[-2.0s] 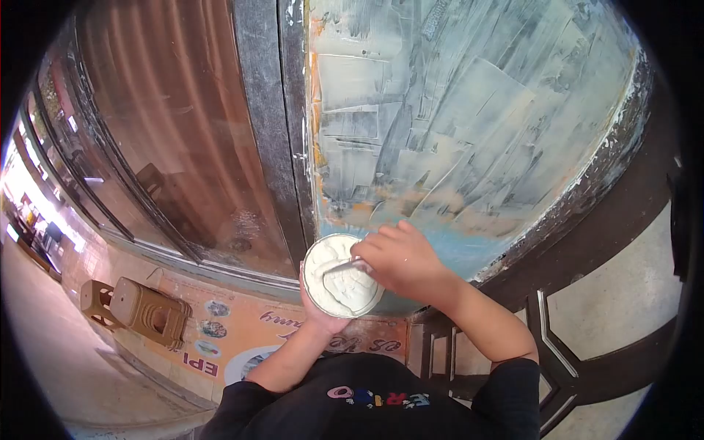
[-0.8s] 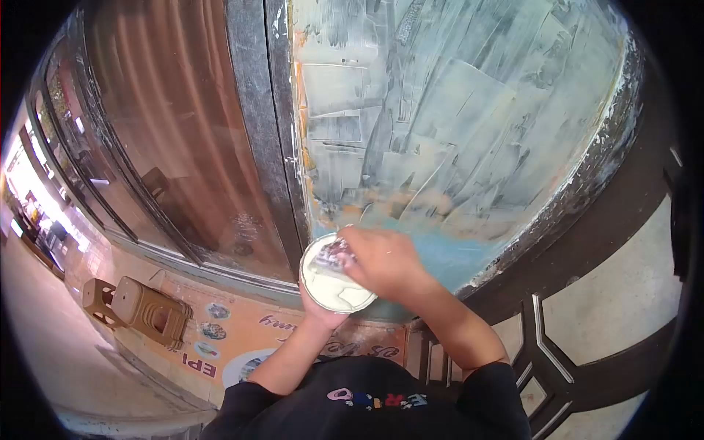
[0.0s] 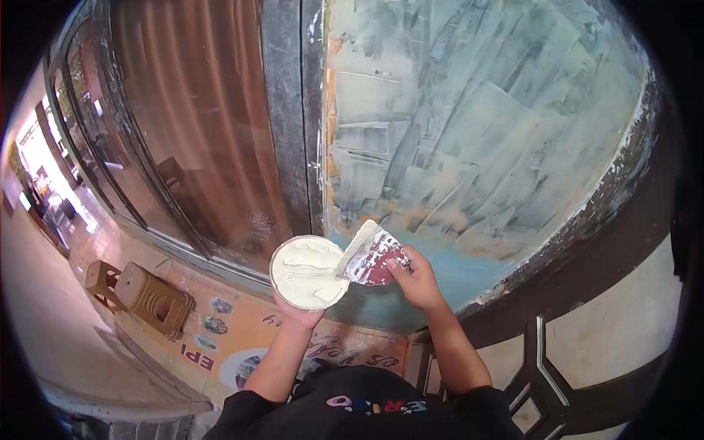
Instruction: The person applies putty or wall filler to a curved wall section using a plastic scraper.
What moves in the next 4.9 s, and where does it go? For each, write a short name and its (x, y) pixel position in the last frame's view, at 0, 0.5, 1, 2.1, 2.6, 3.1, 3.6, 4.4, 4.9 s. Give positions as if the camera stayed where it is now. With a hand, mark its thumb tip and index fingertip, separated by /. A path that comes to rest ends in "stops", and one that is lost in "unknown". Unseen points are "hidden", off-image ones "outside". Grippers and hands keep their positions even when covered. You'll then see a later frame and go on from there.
round tub of white putty: (310, 273) (303, 273) (290, 271) (281, 279) (289, 282) (284, 287) (290, 289) (280, 293) (282, 296)
red plastic scraper: (372, 255) (365, 238) (360, 183) (373, 161) (366, 123) (425, 114) (395, 155) (353, 253) (360, 270)
left hand: (277, 267)/(303, 247) (273, 263)/(306, 245) (264, 259)/(294, 247) (257, 264)/(285, 254) (264, 266)/(294, 257) (258, 271)/(289, 261) (267, 273)/(297, 267) (256, 280)/(283, 270) (259, 281)/(287, 273)
right hand: (387, 262)/(387, 259) (378, 245)/(376, 243) (374, 189)/(387, 195) (390, 163)/(403, 175) (373, 119)/(393, 128) (437, 124)/(439, 133) (393, 175)/(389, 174) (354, 263)/(350, 265) (363, 277)/(360, 285)

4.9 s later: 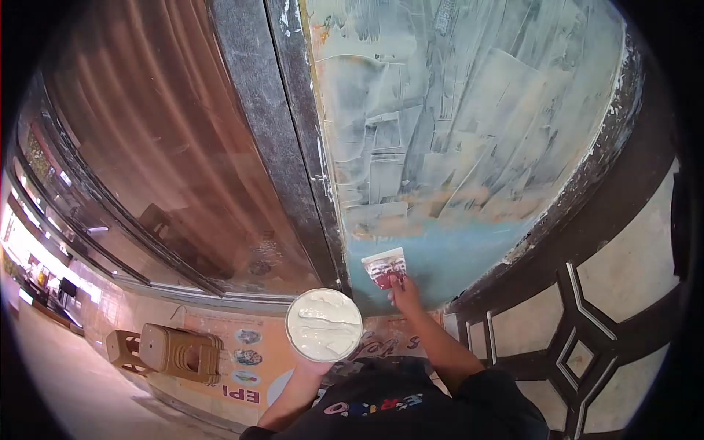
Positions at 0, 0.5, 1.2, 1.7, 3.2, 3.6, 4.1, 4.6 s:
round tub of white putty: (323, 324) (335, 320) (365, 338) (356, 352) (311, 325) (328, 327) (361, 321) (393, 314)
red plastic scraper: (386, 267) (393, 276) (415, 283) (377, 260) (379, 264) (393, 241) (420, 247) (441, 233)
left hand: (294, 317)/(320, 299) (303, 313)/(333, 292) (331, 338)/(355, 313) (322, 356)/(343, 331) (280, 327)/(309, 301) (291, 320)/(321, 302) (325, 312)/(355, 294) (360, 305)/(394, 288)
right hand: (392, 274)/(390, 281) (413, 283)/(402, 270) (424, 279)/(425, 262) (386, 269)/(383, 261) (383, 272)/(382, 269) (399, 248)/(396, 245) (428, 254)/(425, 256) (450, 239)/(447, 243)

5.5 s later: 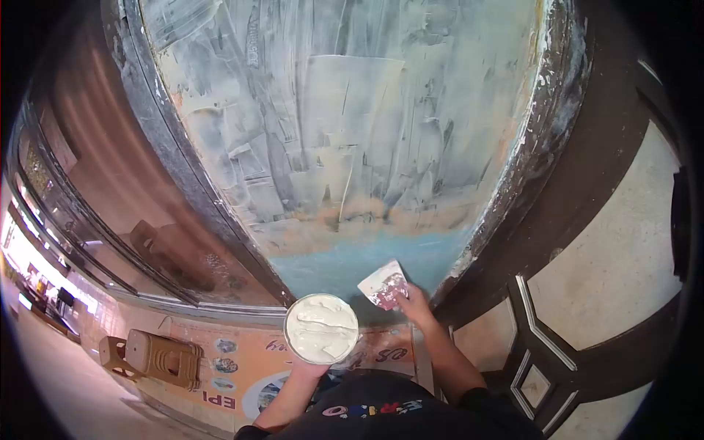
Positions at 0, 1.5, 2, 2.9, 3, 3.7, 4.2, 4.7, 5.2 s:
round tub of white putty: (321, 329) (296, 308) (272, 290) (251, 293) (250, 293) (262, 295) (266, 294) (270, 293) (274, 293)
red plastic scraper: (385, 286) (351, 275) (318, 257) outside (258, 46) (240, 34) (240, 27) hidden outside
left hand: (291, 323)/(317, 306) (264, 300)/(297, 278) (237, 282)/(265, 256) (220, 285)/(249, 263) (221, 284)/(248, 264) (233, 285)/(259, 267) unknown
right hand: (395, 291)/(393, 288) (363, 278)/(367, 276) (331, 261)/(340, 249) outside (268, 9)/outside (257, 9)/outside outside unknown

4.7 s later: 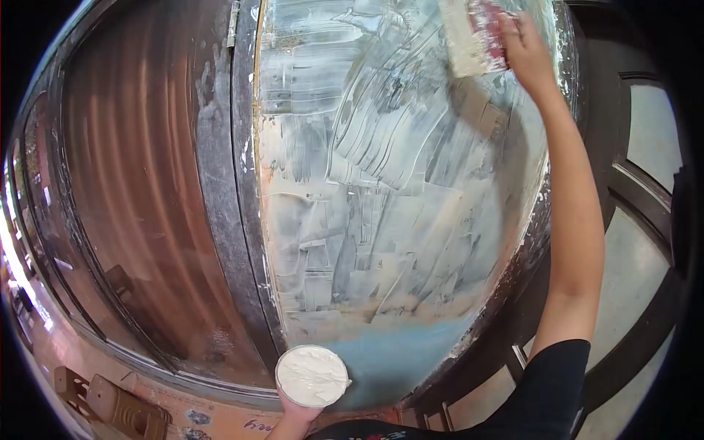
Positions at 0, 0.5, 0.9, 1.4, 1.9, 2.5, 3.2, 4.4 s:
round tub of white putty: (311, 376) (316, 376) (316, 375) (316, 376) (314, 383) (311, 393) (305, 400) (280, 407)
red plastic scraper: (476, 36) (488, 50) (471, 15) (397, 5) (441, 9) (403, 38) (413, 157) (330, 286)
right hand: (499, 18)/(501, 18) (494, 36)/(512, 45) (482, 8)/(494, 7) (393, 20)/(402, 22) (461, 34)/(453, 21) (417, 66)/(406, 52) (415, 188)/(403, 167) (345, 284)/(354, 280)

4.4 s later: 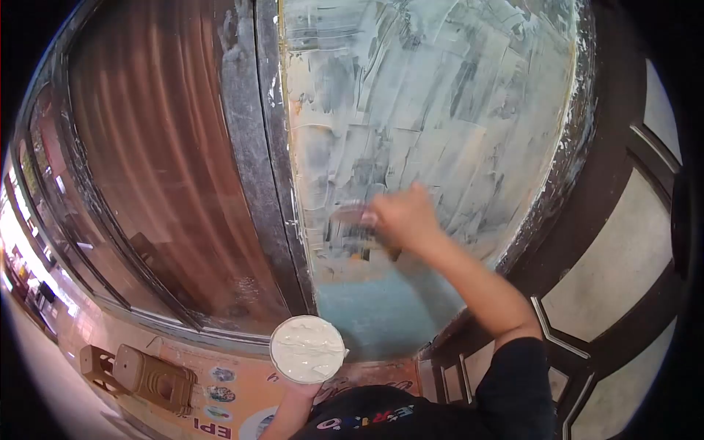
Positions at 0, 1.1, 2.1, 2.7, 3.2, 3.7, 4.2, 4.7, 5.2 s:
round tub of white putty: (307, 349) (292, 352) (294, 338) (293, 333) (305, 332) (331, 333) (356, 335) (385, 332) (400, 324)
red plastic scraper: (359, 218) outside (346, 3) outside (529, 27) (455, 84) (499, 6) (528, 29) (526, 4)
left hand: (274, 343)/(306, 323) (259, 346)/(288, 325) (264, 331)/(293, 313) (264, 324)/(292, 307) (276, 323)/(305, 306) (299, 322)/(330, 305) (325, 325)/(354, 307) (356, 322)/(382, 305) (370, 317)/(396, 299)
right hand: (374, 216)/(382, 212) outside outside outside (540, 29)/(546, 36) (477, 82)/(482, 74) (511, 27)/(504, 15) (534, 54)/(532, 41) (542, 3)/(535, 11)

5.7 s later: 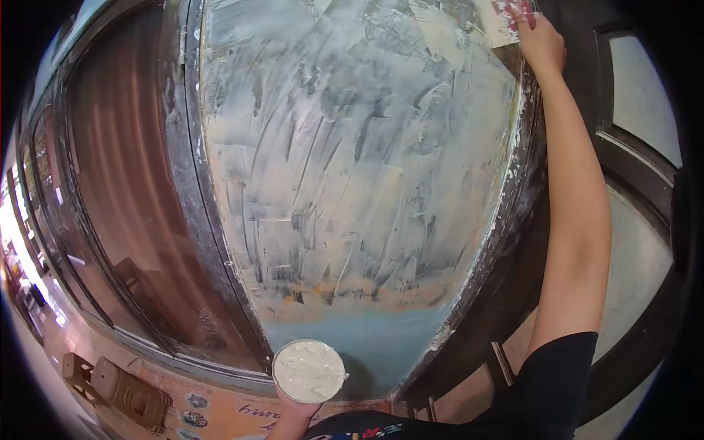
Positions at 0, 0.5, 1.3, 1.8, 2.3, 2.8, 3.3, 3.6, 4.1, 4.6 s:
round tub of white putty: (308, 371) (312, 377) (270, 372) (280, 367) (299, 368) (298, 360) (299, 346) (292, 340) (266, 348) (266, 346)
red plastic scraper: (503, 19) (355, 85) (311, 100) (269, 348) (294, 349) (336, 338) (346, 308) (346, 200) outside outside
left hand: (278, 364)/(306, 346) (283, 366)/(311, 354) (241, 361)/(269, 348) (255, 351)/(282, 338) (277, 356)/(298, 342) (271, 349)/(298, 335) (272, 335)/(300, 321) (265, 328)/(295, 316) (243, 336)/(269, 324) (239, 338)/(264, 326)
right hand: (510, 9)/(523, 15) (390, 100)/(372, 91) (337, 121)/(322, 111) (283, 348)/(276, 335) (309, 357)/(299, 342) (347, 344)/(348, 340) (357, 311)/(352, 301) (357, 201)/(361, 188) outside outside

